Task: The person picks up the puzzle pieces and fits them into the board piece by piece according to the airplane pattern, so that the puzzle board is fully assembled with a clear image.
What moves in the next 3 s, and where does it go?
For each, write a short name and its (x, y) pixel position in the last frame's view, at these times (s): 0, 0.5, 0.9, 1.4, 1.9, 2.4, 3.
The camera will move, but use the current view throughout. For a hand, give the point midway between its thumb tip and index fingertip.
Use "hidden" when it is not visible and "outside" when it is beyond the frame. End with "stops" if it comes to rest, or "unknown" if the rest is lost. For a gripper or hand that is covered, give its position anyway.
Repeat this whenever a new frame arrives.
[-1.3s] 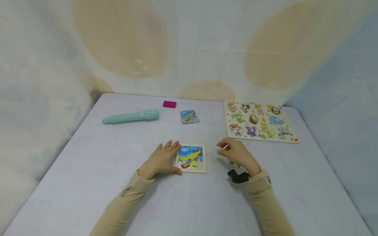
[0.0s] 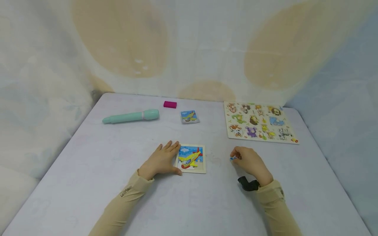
blue and yellow puzzle piece: (234, 159) (217, 147) (206, 152) (199, 161) (199, 163) stops
right hand: (233, 159) (216, 147) (206, 153) (199, 162) (199, 163) (197, 164) (209, 160)

